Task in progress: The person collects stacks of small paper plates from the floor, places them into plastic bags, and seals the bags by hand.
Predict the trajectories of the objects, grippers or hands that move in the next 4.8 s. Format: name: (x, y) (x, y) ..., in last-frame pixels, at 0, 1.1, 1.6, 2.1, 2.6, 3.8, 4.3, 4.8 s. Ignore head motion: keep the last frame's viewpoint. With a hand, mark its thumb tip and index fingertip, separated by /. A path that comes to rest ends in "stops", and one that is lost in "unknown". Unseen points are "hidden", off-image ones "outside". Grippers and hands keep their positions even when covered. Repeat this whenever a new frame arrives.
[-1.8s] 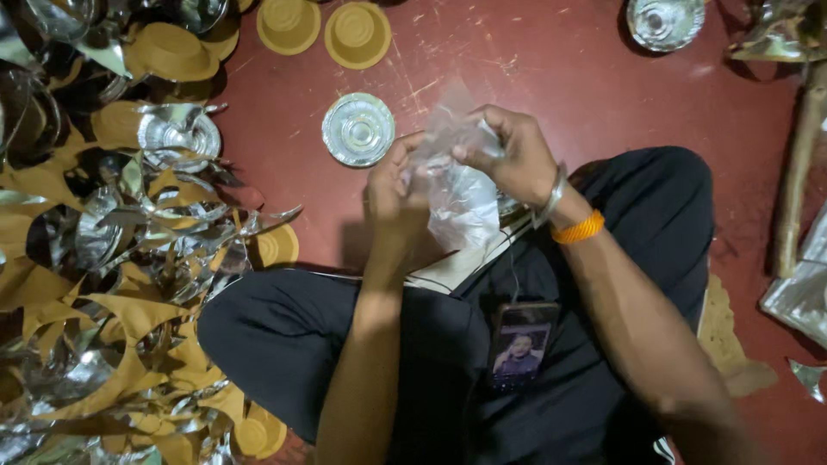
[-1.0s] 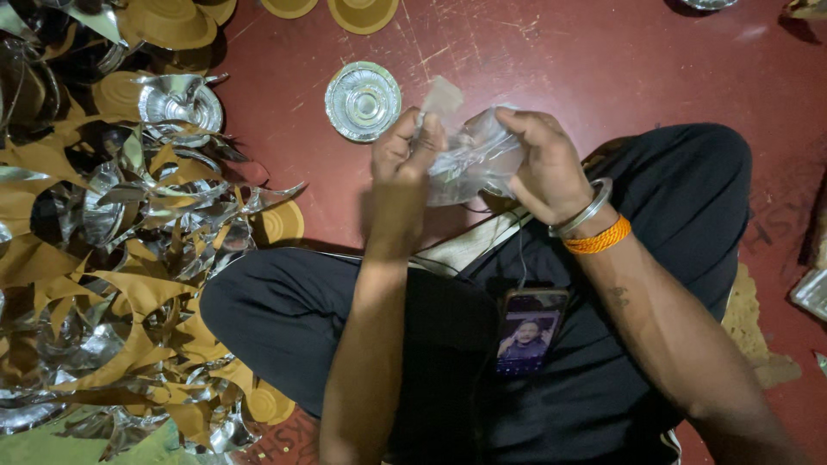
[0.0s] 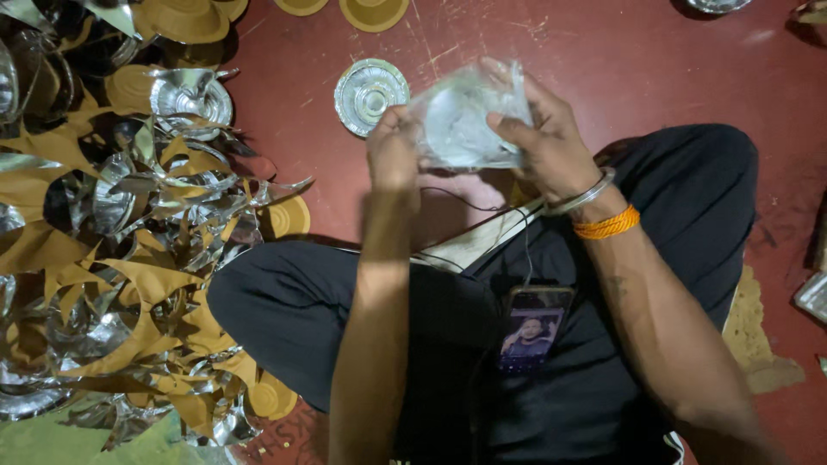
clear plastic bag: (468, 119) (472, 127) (511, 130) (454, 121) (467, 114) (481, 149) (456, 139) (483, 162)
small stack of foil paper plates: (465, 124) (469, 132) (497, 138) (442, 113) (471, 114) (486, 152) (458, 142) (485, 169)
left hand: (416, 120)/(422, 114) (408, 122)/(419, 126) (445, 144)/(460, 116) (420, 139)/(420, 137) (446, 109)/(442, 114) (478, 129)/(472, 129) (416, 105)/(411, 113) (470, 132)/(466, 137)
right hand: (489, 124)/(485, 66) (493, 126)/(483, 79) (522, 94)/(493, 72) (515, 121)/(518, 115) (492, 152)/(487, 145) (467, 163)/(469, 144) (490, 131)/(497, 141) (480, 109)/(479, 97)

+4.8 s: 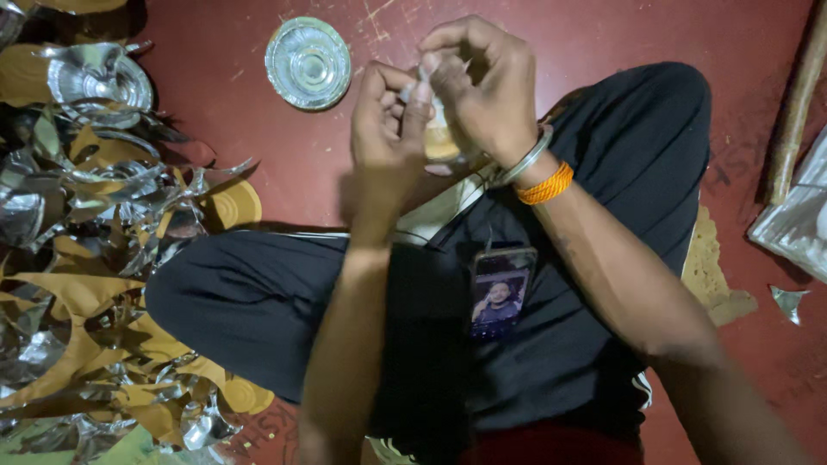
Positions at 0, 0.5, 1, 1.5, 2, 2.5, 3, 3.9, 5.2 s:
clear plastic bag: (437, 127) (457, 124) (449, 95) hidden hidden hidden hidden hidden hidden
small stack of foil paper plates: (439, 134) (467, 124) (447, 98) hidden hidden hidden hidden hidden hidden
stack of foil paper plates: (308, 62) (308, 62) (308, 62) (308, 62) (308, 62) (308, 62) (308, 62) (308, 62) (338, 26)
wooden stick: (797, 110) (797, 110) (797, 110) (797, 110) (797, 110) (797, 110) (797, 110) outside hidden
left hand: (418, 95)/(415, 101) (416, 109)/(417, 99) (433, 120)/(434, 118) (371, 88)/(360, 108) (278, 46)/(267, 66) (254, 61)/(268, 78) (299, 53)/(306, 71) (322, 55)/(320, 64) (334, 47)/outside
right hand: (427, 68)/(425, 55) (439, 141)/(440, 119) (477, 60)/(476, 33) (588, 158)/(614, 78) (516, 283)/(526, 191) (544, 245)/(533, 238) (655, 204)/(654, 196) (771, 217)/(821, 182) outside

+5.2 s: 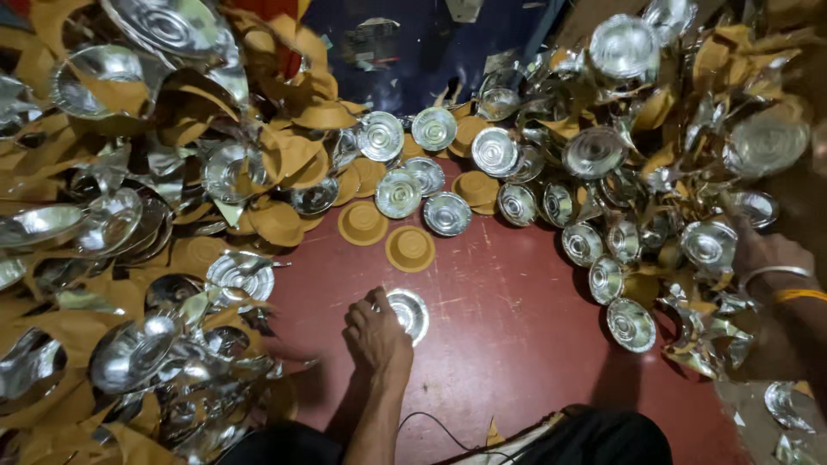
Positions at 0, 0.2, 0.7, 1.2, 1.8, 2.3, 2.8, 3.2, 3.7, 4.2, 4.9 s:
stack of foil paper plates: (402, 316) (408, 318) (402, 323) (410, 330) (412, 316) (410, 323) (426, 319) (429, 321) (434, 318) (422, 316) (414, 310)
wooden stick: hidden hidden (777, 143) (719, 74) hidden hidden hidden outside (165, 115) (57, 307) (359, 323)
foil scrap sheet with pressed plate: (174, 32) (174, 32) (174, 32) (174, 32) (174, 32) (174, 32) (174, 32) (174, 32) (65, 79) outside hidden
left hand: (396, 330)/(375, 292) (395, 321)/(381, 294) (388, 325)/(378, 299) (398, 327)/(391, 306) (398, 319)/(387, 297) (395, 324)/(383, 299) (405, 319)/(389, 304) (411, 323)/(397, 306) (413, 318)/(397, 300) (398, 318)/(382, 296) (395, 307)/(387, 296)
right hand: (738, 250)/(738, 212) (699, 222)/(704, 186) (770, 208)/(794, 186) (721, 145)/(735, 134) (662, 334)/(647, 304) (636, 344)/(640, 335) (666, 270)/(663, 245) (603, 247)/(603, 217) (263, 215)/(264, 198) (204, 330)/(170, 303) (477, 412)/(475, 370)

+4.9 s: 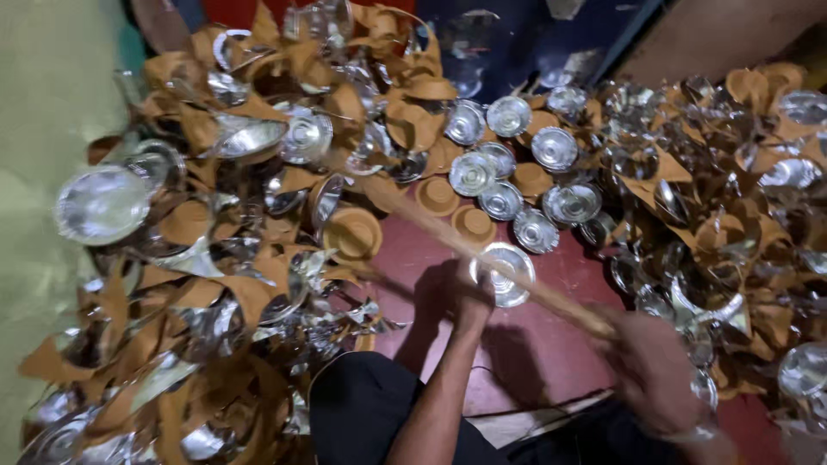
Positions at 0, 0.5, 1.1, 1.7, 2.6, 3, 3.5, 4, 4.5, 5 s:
stack of foil paper plates: (503, 274) (497, 239) (350, 184) (356, 178) (353, 185) (362, 178) (355, 172) (406, 211) (570, 326) (617, 395)
wooden stick: (485, 256) (661, 337) (605, 299) (561, 172) (516, 210) (577, 155) (544, 233) (677, 251) outside outside
silver foil paper plate: hidden hidden hidden (674, 324) (674, 324) (674, 324) (674, 324) (674, 324) (674, 324) (705, 396)
left hand: (488, 266)/(480, 257) (479, 228)/(483, 209) (360, 172)/(364, 161) (348, 167)/(343, 147) (359, 156)/(350, 149) (358, 156)/(347, 147) (363, 158)/(354, 154) (399, 190)/(386, 183) (577, 304)/(557, 286) (609, 370)/(603, 356)
right hand: (591, 348)/(594, 310) (683, 406)/(694, 396) (667, 325)/(650, 297) (606, 207)/(604, 191) (600, 236)/(577, 203) (627, 196)/(630, 176) (616, 222)/(606, 206) (728, 314)/(738, 305) outside (708, 372)/(713, 359)

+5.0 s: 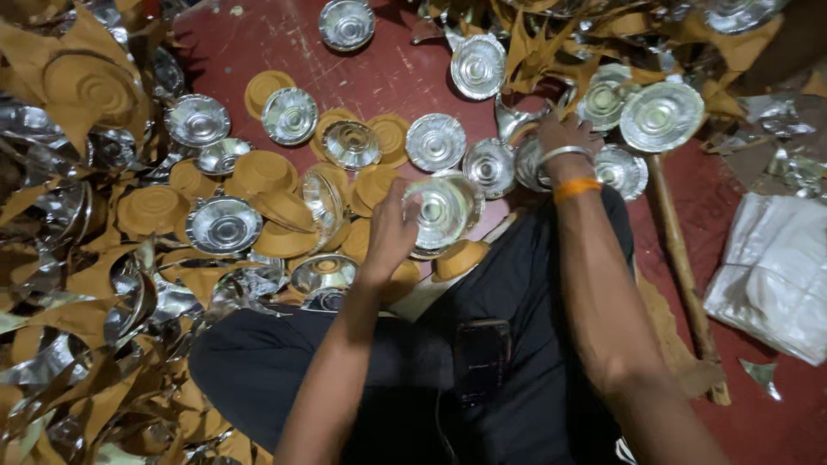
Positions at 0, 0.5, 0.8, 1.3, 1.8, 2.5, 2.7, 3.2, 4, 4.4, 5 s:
stack of foil paper plates: (438, 213) (438, 208) (443, 213) (432, 174) (413, 244) (444, 151) (419, 163) (431, 148) (438, 148) stops
silver foil paper plate: (536, 163) (469, 162) hidden hidden hidden hidden hidden hidden hidden hidden hidden
left hand: (420, 196)/(413, 185) (424, 197)/(420, 180) (433, 208)/(430, 183) (395, 160)/(397, 148) (383, 197)/(361, 165) (390, 206)/(361, 165) (363, 165)/(350, 150) (401, 220)/(400, 195) (375, 255)/(347, 201) (401, 231)/(368, 181) (390, 214)/(374, 196)
right hand: (544, 136)/(548, 119) (500, 132)/(494, 109) (455, 123)/(457, 100) (437, 156)/(436, 120) (414, 224)/(407, 211) (450, 140)/(450, 130) (427, 148)/(424, 137) (443, 126)/(441, 131) (443, 131)/(444, 116) (444, 133)/(446, 121) (441, 134)/(443, 123)

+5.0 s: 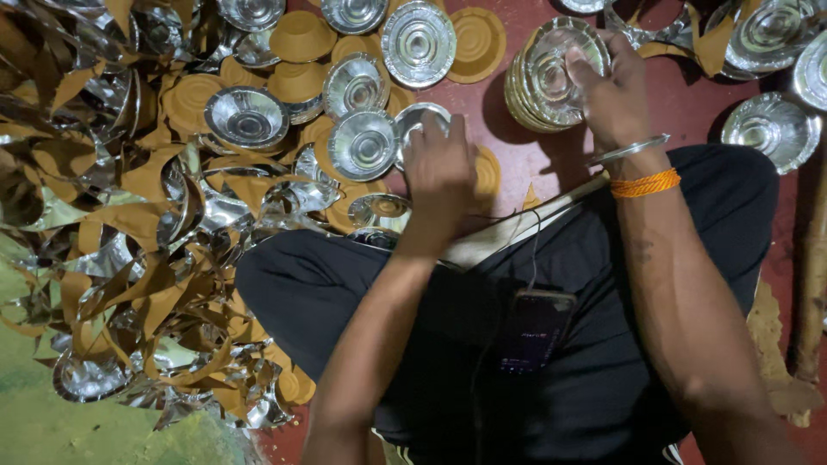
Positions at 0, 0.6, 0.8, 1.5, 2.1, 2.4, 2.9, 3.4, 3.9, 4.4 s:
stack of foil paper plates: (557, 74) (553, 68) (549, 68) (467, 89) (413, 54) (506, 21) (451, 177) (521, 76) (468, 134) (527, 68)
silver foil paper plate: (419, 44) (419, 44) (419, 44) (419, 44) (386, 30) hidden hidden hidden hidden hidden
silver foil paper plate: (246, 118) (246, 118) (246, 118) (246, 118) (246, 118) (246, 118) (246, 118) (246, 118) (246, 118) (338, 141)
left hand: (477, 151)/(462, 126) (507, 173)/(473, 102) (508, 167)/(478, 102) (397, 138)/(387, 115) (322, 97)/(301, 71) (374, 96)/(346, 60) (345, 119)/(310, 101) (383, 104)/(366, 81) (401, 92)/(379, 74) (414, 113)/(382, 72)
right hand: (568, 53)/(573, 37) (566, 51)/(571, 36) (564, 50)/(566, 37) (473, 81)/(477, 31) (413, 37)/(424, 8) (515, 34)/outside (459, 163)/(443, 138) (546, 73)/(534, 59) (499, 118)/(477, 105) (556, 54)/(543, 43)

